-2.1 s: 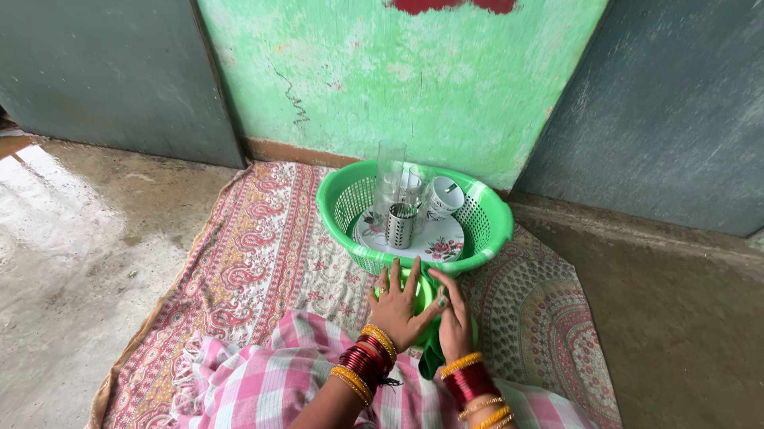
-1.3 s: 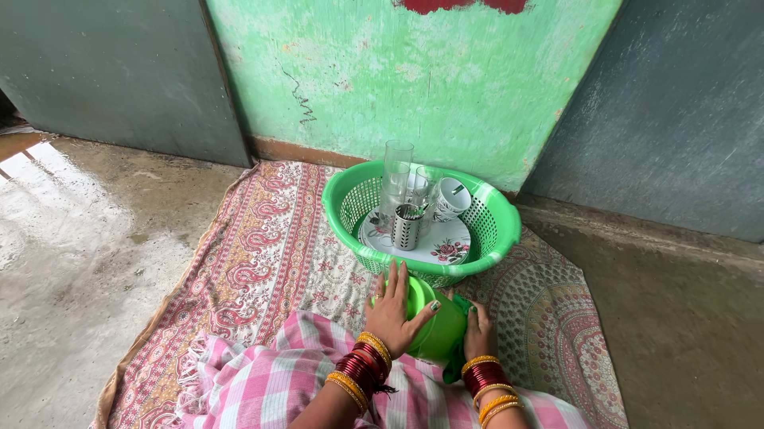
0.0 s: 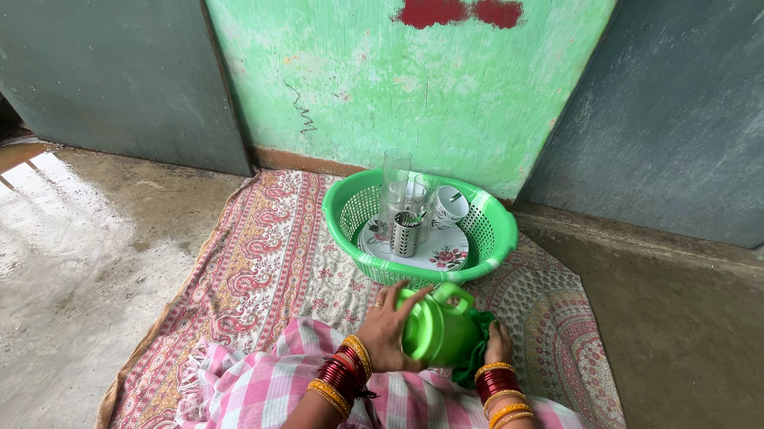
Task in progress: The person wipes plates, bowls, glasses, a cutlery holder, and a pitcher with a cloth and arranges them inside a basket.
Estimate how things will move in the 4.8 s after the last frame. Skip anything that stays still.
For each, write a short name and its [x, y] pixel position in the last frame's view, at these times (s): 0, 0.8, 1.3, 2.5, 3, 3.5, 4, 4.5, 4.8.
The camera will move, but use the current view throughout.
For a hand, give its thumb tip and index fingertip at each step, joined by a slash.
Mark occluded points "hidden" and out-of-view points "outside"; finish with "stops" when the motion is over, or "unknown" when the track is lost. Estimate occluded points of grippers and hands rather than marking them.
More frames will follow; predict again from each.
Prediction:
green plastic pitcher: [442, 330] [449, 324] [443, 323] [460, 315] [470, 314] [474, 297] stops
green cloth: [477, 348] [475, 338] [465, 328] [496, 327] [498, 354] [529, 298] [521, 263] [482, 249] [468, 246]
green perforated basket: [419, 230] [419, 230] [419, 230] [419, 230] [419, 230] [416, 226] [419, 229] [376, 230] [358, 232]
left hand: [424, 371]/[430, 286] [440, 367]/[435, 281] [442, 370]/[441, 279] [483, 340]/[444, 265] [391, 259]/[364, 253] [354, 241]/[334, 240] [352, 236]/[327, 213] [308, 243]/[281, 221] [287, 252]/[262, 233]
right hand: [496, 319]/[486, 315] [486, 317]/[485, 312] [471, 287]/[468, 274] [507, 296]/[506, 296] [492, 296]/[509, 283] [514, 256]/[519, 261] [497, 243]/[504, 246] [456, 236]/[463, 241] [441, 240]/[448, 245]

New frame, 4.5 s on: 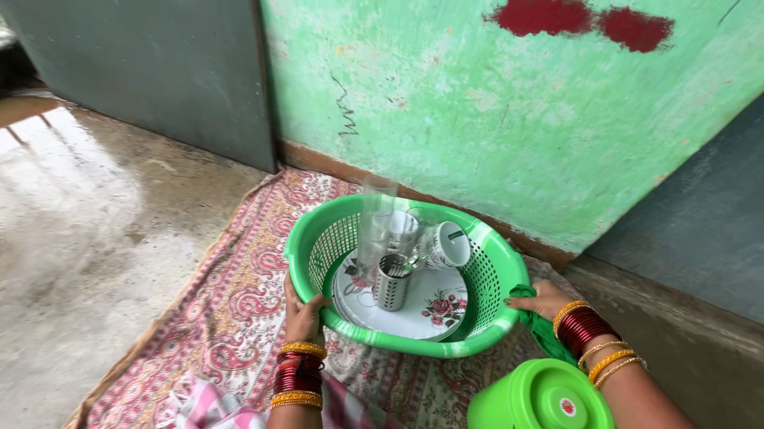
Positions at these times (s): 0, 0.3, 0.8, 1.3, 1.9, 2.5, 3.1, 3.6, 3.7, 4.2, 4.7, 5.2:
green plastic pitcher: [540, 403] [540, 403] [540, 403] [557, 410] [573, 403] [553, 332] [484, 274] [453, 269] [447, 266] [431, 265] [437, 267] [437, 267]
green cloth: [540, 324] [527, 324] [591, 366] [603, 405] [623, 426] [619, 394] [511, 330] [490, 297] [479, 297] [447, 290] [457, 291] [449, 321]
green perforated basket: [408, 276] [386, 278] stops
steel cutlery holder with cutlery: [392, 282] [392, 282] [392, 282] [392, 282] [392, 282] [392, 282] [392, 282] [329, 258] [331, 259] [344, 266] [355, 276] [371, 283]
tall stack of clear glasses: [375, 226] [375, 226] [375, 226] [375, 226] [375, 226] [375, 226] [375, 226] [375, 226] [375, 226] [375, 226] [375, 226] [312, 223]
left hand: [327, 298]/[296, 261] [298, 302]/[269, 269] [371, 285]/[348, 250] outside/[531, 357] outside/[538, 354] [505, 390]/[492, 271] [446, 322]/[424, 254] [379, 281]/[361, 252] [374, 279]/[354, 245] [364, 278]/[342, 241] [350, 268]/[324, 235] [323, 237]/[289, 231]
right hand: [508, 303]/[515, 306] [494, 312]/[498, 314] [556, 347]/[559, 324] [574, 400]/[579, 379] [605, 418]/[601, 381] [598, 363]/[583, 310] [490, 302]/[507, 289] [467, 272]/[484, 246] [456, 275]/[472, 240] [425, 274]/[441, 215] [437, 276]/[470, 219] [437, 300]/[455, 266]

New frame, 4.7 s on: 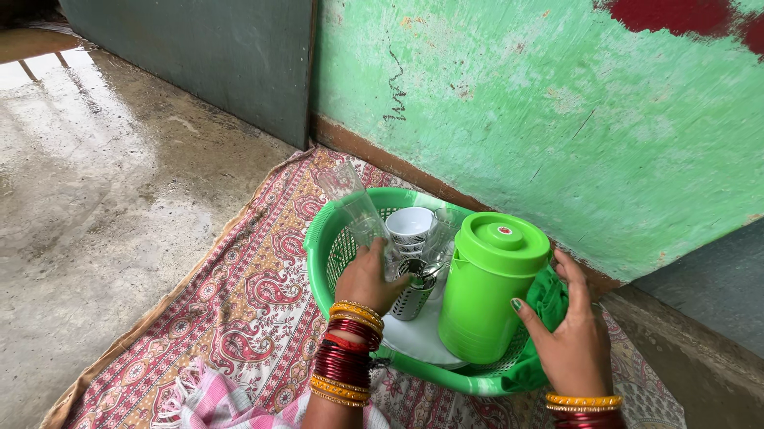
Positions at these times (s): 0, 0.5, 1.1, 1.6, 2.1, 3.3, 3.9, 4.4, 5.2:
green cloth: [538, 328] [530, 361] [530, 398] [514, 399] [591, 361] outside [619, 415] [612, 376] [603, 417]
green perforated basket: [434, 292] [434, 292] [444, 297] [434, 294] [470, 313] [489, 334] [522, 366] [543, 366] [543, 366]
steel cutlery holder with cutlery: [412, 291] [547, 366] stops
tall stack of clear glasses: [357, 214] [362, 225] outside stops
short stack of clear glasses: [441, 238] [441, 238] [441, 238] [441, 238] [441, 238] [441, 238] [441, 238] [441, 238] [504, 322]
left hand: [409, 281]/[383, 241] [374, 242]/[337, 229] [362, 234]/[325, 211] [332, 248]/[311, 245] [362, 310]/[361, 327] [380, 290]/[386, 302] [430, 388]/[398, 415] [519, 333]/[515, 282] [508, 325]/[498, 290]
right hand: [515, 306]/[561, 249] [515, 334]/[541, 299] [520, 376]/[578, 364] [518, 363]/[533, 361] [579, 324]/[579, 315] [560, 393]/[561, 401] [600, 385]/[597, 390] [593, 372]/[605, 347] [581, 402]/[591, 361]

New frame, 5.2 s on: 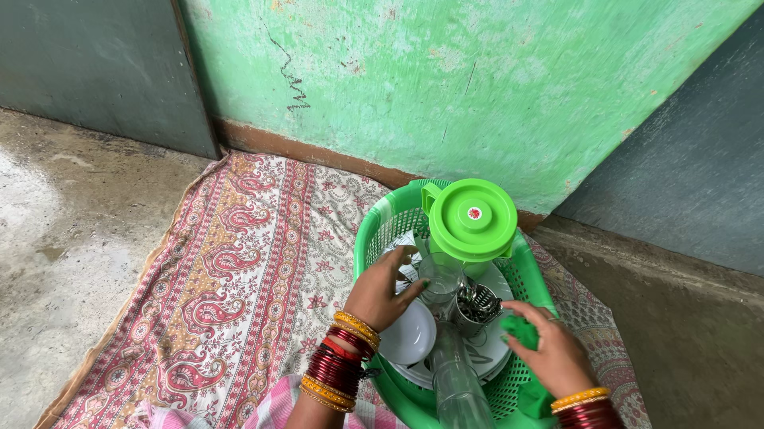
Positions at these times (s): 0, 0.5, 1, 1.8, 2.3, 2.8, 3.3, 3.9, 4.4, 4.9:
green cloth: [523, 340] [496, 325] [514, 332] [516, 363] [600, 356] hidden hidden hidden hidden hidden
steel cutlery holder with cutlery: [475, 309] [475, 309] [475, 306] [473, 305] [473, 305] [473, 305] [475, 306] [494, 307] [472, 303] [365, 254]
left hand: [426, 282]/[414, 250] [431, 284]/[420, 254] [427, 270]/[418, 247] [426, 274]/[419, 250] [434, 287]/[429, 265] [436, 295]/[431, 277] [443, 290]/[426, 275] [432, 282]/[418, 263] [469, 344]/[464, 262] [394, 286]/[374, 229]
right hand: [504, 332]/[507, 293] [487, 331]/[491, 307] [507, 331]/[517, 309] [507, 342]/[512, 320] [635, 335]/[645, 335] [559, 348]/[583, 339] [482, 337]/[491, 286] [485, 327]/[501, 285] [474, 330]/[485, 266] [509, 366]/[481, 323]

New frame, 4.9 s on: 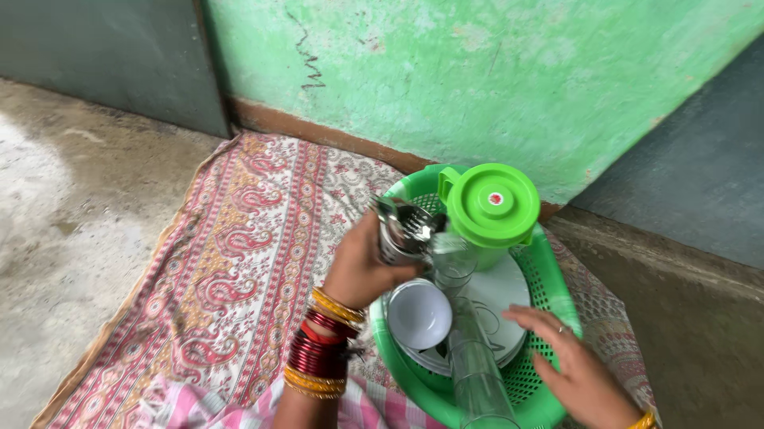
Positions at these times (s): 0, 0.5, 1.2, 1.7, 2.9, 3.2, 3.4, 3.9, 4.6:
steel cutlery holder with cutlery: [405, 235] [342, 253] [342, 279] stops
tall stack of clear glasses: [479, 372] [478, 380] [589, 333] [553, 332] [426, 244] [389, 224] [330, 210] [301, 217] [257, 222]
short stack of clear glasses: [452, 260] [452, 260] [452, 260] [452, 260] [459, 266] [458, 269] [448, 270] [448, 266] [502, 293]
left hand: [423, 270]/[405, 212] [365, 275]/[335, 239] [314, 272]/[288, 233] [483, 352]/[481, 272] [446, 268]/[431, 228] [411, 246]/[391, 209] [358, 225]/[336, 197] [329, 225]/[300, 206] [292, 245]/[244, 225]
right hand: [534, 358]/[506, 313] [487, 404]/[459, 356] [567, 354]/[590, 314] [528, 364]/[540, 311] [450, 291]/[474, 255] [452, 285]/[466, 244] [448, 287]/[455, 253] [461, 291]/[434, 260] [542, 321]/[549, 305]

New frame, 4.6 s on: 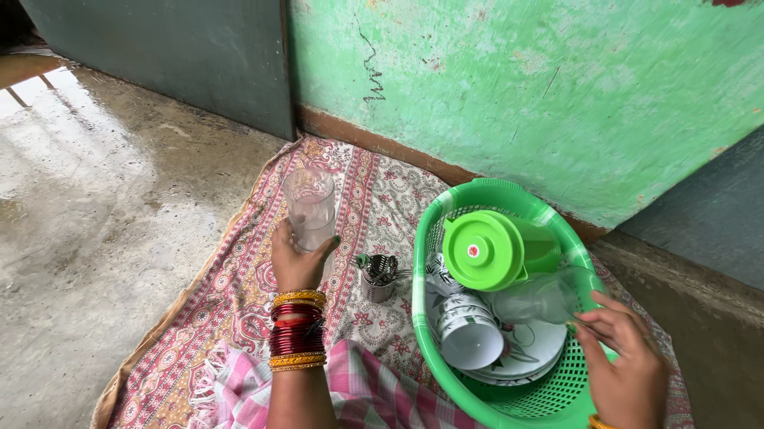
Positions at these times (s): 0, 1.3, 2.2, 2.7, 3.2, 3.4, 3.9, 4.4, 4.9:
green plastic pitcher: [499, 250] [499, 250] [561, 220] [537, 221] [564, 239] [587, 278] [601, 300] [637, 297] [578, 223]
tall stack of clear glasses: [312, 216] [316, 254] stops
short stack of clear glasses: [537, 300] [370, 302] [364, 306] stops
white leaf-patterned bowl: [442, 272] [442, 272] [467, 255] [469, 260] [472, 267] [469, 264] [472, 275] [494, 292] [525, 314]
left hand: [339, 240]/[298, 218] [351, 230]/[286, 180] [465, 267]/[456, 238] [471, 290]/[467, 259] [459, 296]/[458, 268] [463, 297]/[450, 276] [465, 308]/[451, 289] [480, 319]/[472, 304] [502, 332]/[503, 326]
right hand: [578, 328]/[585, 313] [390, 336]/[390, 306] [561, 259]/[598, 240] [540, 250]/[568, 223] [573, 276]/[604, 255] [612, 322]/[647, 302] [632, 348]/[670, 333] [673, 351]/[717, 340] [593, 265]/[632, 243]

